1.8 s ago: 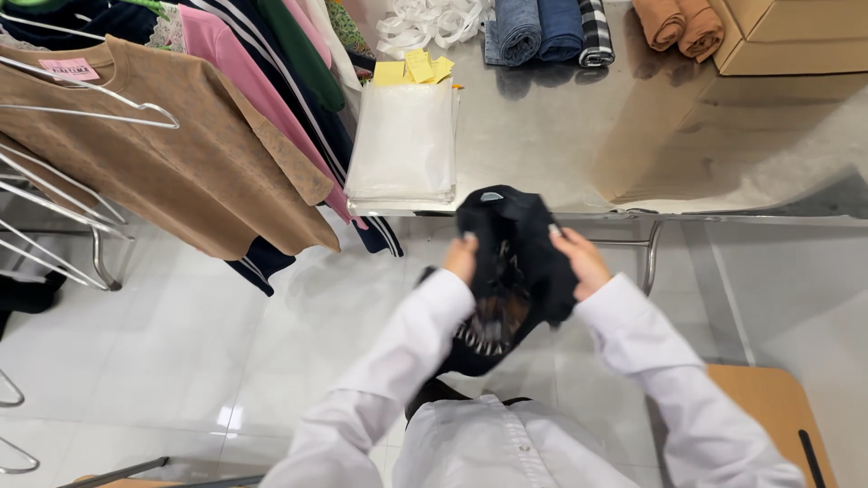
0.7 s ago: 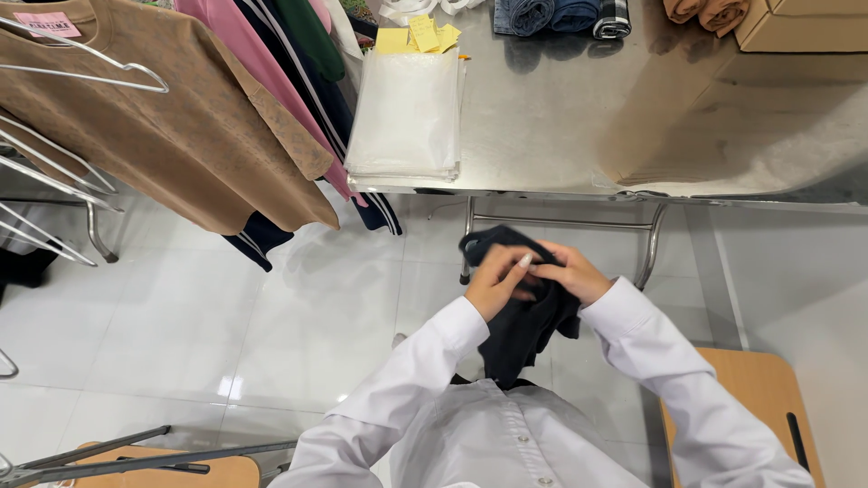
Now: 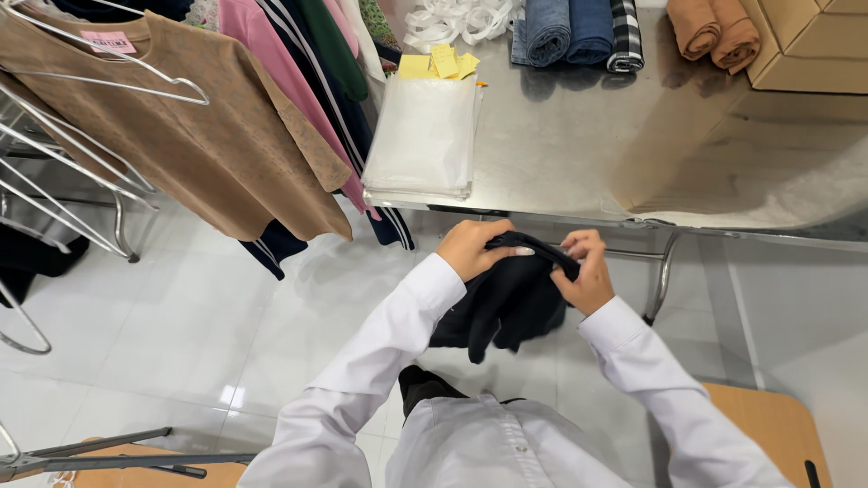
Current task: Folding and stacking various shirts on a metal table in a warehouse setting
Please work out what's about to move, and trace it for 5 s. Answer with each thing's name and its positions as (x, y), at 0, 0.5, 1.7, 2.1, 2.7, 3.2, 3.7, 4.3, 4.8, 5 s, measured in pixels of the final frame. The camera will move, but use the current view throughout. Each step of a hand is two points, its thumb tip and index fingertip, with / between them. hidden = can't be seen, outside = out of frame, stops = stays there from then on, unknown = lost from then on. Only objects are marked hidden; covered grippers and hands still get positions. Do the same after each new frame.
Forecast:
black t-shirt: (509, 291) (486, 280) (531, 287) (561, 270) (566, 176) (579, 157) (583, 157) (586, 161) (583, 169) (583, 174)
left hand: (525, 251)/(513, 244) (506, 247)/(494, 242) (469, 255)/(476, 235) (491, 223)/(504, 205) (550, 111)/(539, 106) (567, 76)/(562, 74) (570, 77)/(566, 73) (562, 99)/(565, 90) (562, 135)/(566, 129) (558, 119)/(565, 114)
right hand: (556, 265)/(573, 252) (529, 262)/(538, 251) (609, 282)/(615, 279) (628, 262)/(626, 271) (669, 166)/(651, 168) (668, 125)/(648, 134) (627, 109)/(637, 116) (635, 93)/(640, 85) (607, 130)/(611, 109) (608, 136)/(610, 112)

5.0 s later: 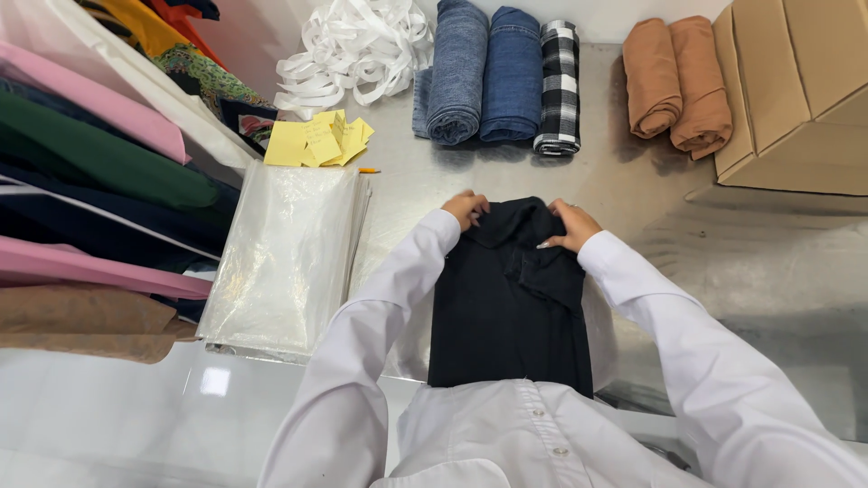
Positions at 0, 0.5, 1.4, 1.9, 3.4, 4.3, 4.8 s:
black t-shirt: (509, 296) (507, 313) (507, 326) (513, 332) (511, 312) (510, 327) (510, 317)
left hand: (481, 215)/(489, 210) (477, 247)/(485, 228) (482, 267)/(466, 250) (500, 289)/(492, 256) (499, 267)/(497, 230) (491, 299)/(503, 267) (488, 284)/(508, 249)
right hand: (542, 246)/(547, 210) (553, 252)/(543, 246) (530, 274)/(521, 250) (536, 308)/(529, 259) (543, 267)/(537, 242) (536, 306)/(528, 266) (528, 292)/(526, 250)

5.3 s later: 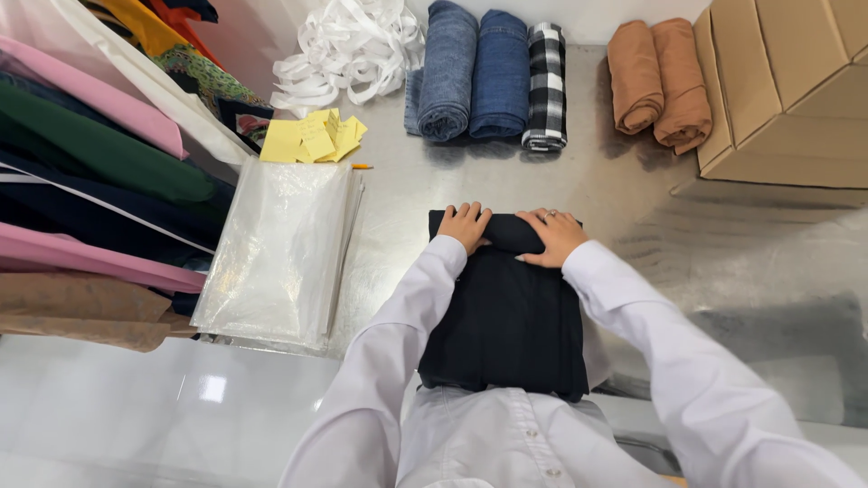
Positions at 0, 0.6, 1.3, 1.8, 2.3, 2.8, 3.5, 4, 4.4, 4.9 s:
black t-shirt: (503, 287) (505, 298) (512, 309) (507, 312) (504, 263) (510, 279) (508, 285) (506, 298) (508, 308) (499, 330)
left hand: (483, 242)/(487, 215) (502, 269)/(492, 231) (493, 303)/(495, 260) (478, 293)/(481, 262) (487, 252)/(488, 207) (489, 266)/(487, 239) (483, 285)/(489, 248) (496, 320)/(498, 269) (484, 323)/(491, 286) (472, 350)/(459, 308)
right hand: (521, 258)/(517, 213) (530, 275)/(525, 234) (521, 305)/(512, 261) (524, 310)/(512, 262) (528, 250)/(523, 210) (530, 276)/(523, 228) (526, 297)/(522, 249) (519, 314)/(510, 268) (516, 335)/(508, 283) (524, 354)/(531, 306)

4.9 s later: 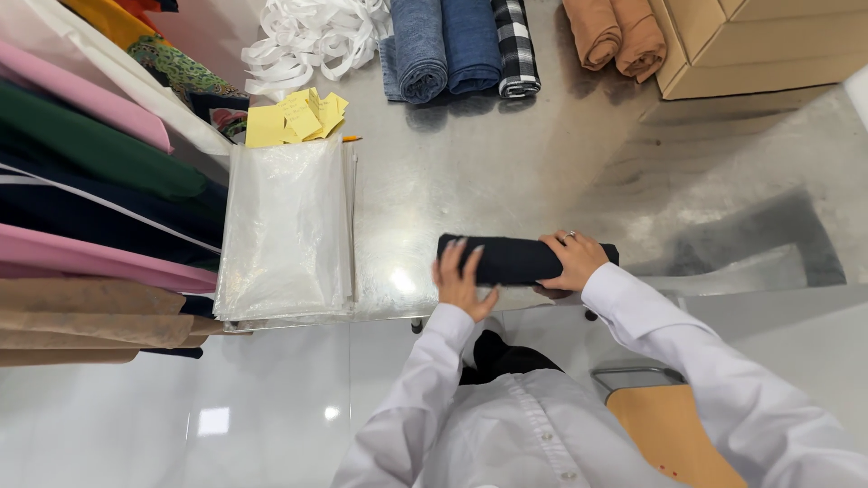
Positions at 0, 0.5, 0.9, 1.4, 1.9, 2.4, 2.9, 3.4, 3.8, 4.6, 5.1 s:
black t-shirt: (519, 260) (529, 239) (528, 234) (567, 129) (601, 22) (550, 41) (546, 52) (566, 20) (559, 16) stops
left hand: (496, 287)/(480, 246) (531, 249)/(510, 258) (551, 229)/(512, 242) (595, 124)/(554, 131) (627, 21)/(590, 28) (580, 22)/(539, 37) (569, 30)/(536, 47) (604, 50)/(591, 47) (580, 50)/(586, 48) (287, 263)/(309, 250) outside
right hand: (542, 285)/(541, 239) (538, 277)/(564, 240) (545, 258)/(557, 230) (577, 170)/(598, 139) (612, 44)/(635, 28) (603, 43)/(606, 28) (608, 76)/(607, 40) (645, 70)/(644, 55) (737, 47)/(729, 37) (646, 242)/(639, 231) (499, 434)/(492, 422)

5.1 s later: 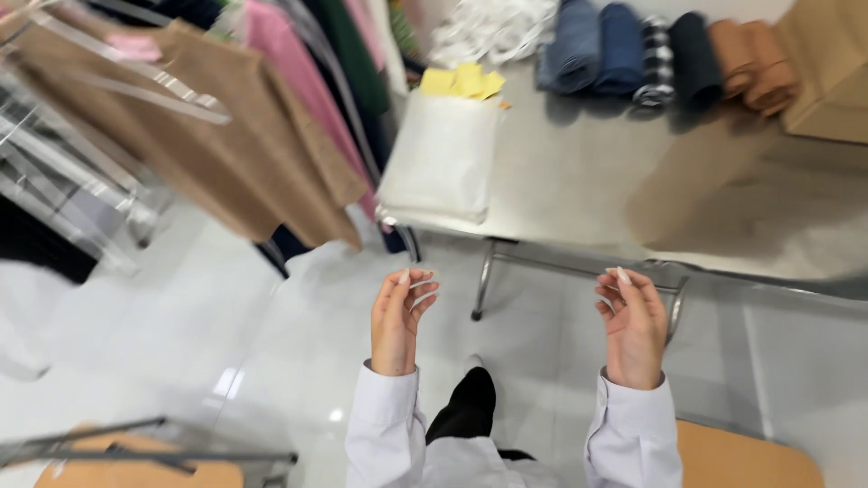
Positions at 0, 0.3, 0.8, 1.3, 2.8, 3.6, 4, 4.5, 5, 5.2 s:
tan patterned t-shirt: (210, 136) (210, 136) (210, 136) (193, 124) (256, 172) (336, 246) (347, 240) (460, 304) (560, 372) (562, 375)
left hand: (403, 277)/(418, 276) (348, 297)/(365, 293) (288, 208)/(308, 211) (276, 120)/(265, 92) (267, 152)/(274, 162) (287, 163)/(285, 175) (336, 175)/(327, 166) (459, 273)/(444, 258) (480, 301)/(473, 295) (461, 278)/(457, 277)
right hand: (624, 279)/(617, 273) (539, 278)/(533, 271) (357, 191)/(355, 185) (276, 74)/(273, 48) (324, 195)/(326, 197) (299, 190)/(302, 179) (343, 191)/(339, 187) (464, 263)/(456, 254) (631, 352)/(625, 343) (665, 349)/(658, 337)

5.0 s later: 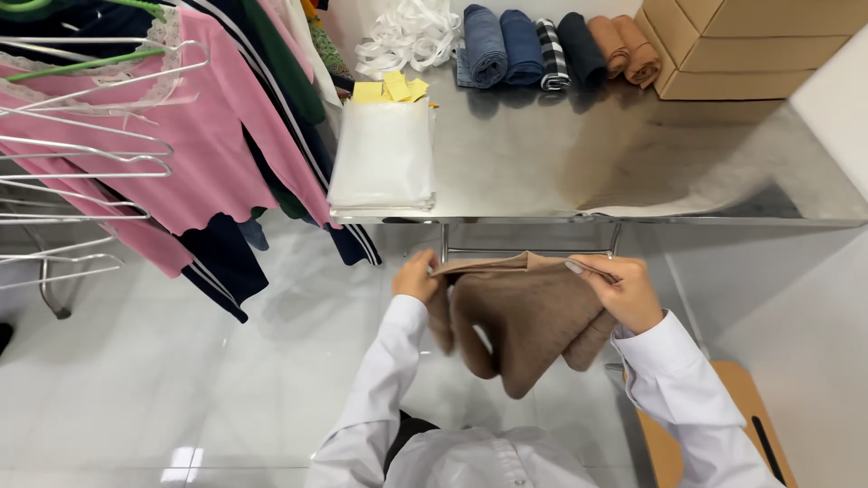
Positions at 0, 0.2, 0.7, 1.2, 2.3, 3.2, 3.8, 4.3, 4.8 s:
tan patterned t-shirt: (522, 314) (526, 318) (499, 318) (518, 308) (521, 345) (512, 286) (544, 207) (532, 179) (539, 161)
left hand: (440, 274)/(433, 269) (419, 255)/(415, 254) (413, 297)/(384, 284) (528, 262)/(522, 280) (511, 304)/(508, 284) (496, 235)/(486, 228) (509, 150)/(519, 145) (513, 126)/(516, 120) (511, 92)/(514, 87)
right hand: (573, 269)/(566, 262) (600, 264)/(593, 256) (604, 295)/(596, 303) (519, 275)/(504, 265) (528, 327)/(505, 290) (550, 266)/(560, 256) (599, 187)/(598, 187) (583, 149)/(576, 152) (572, 95)/(575, 91)

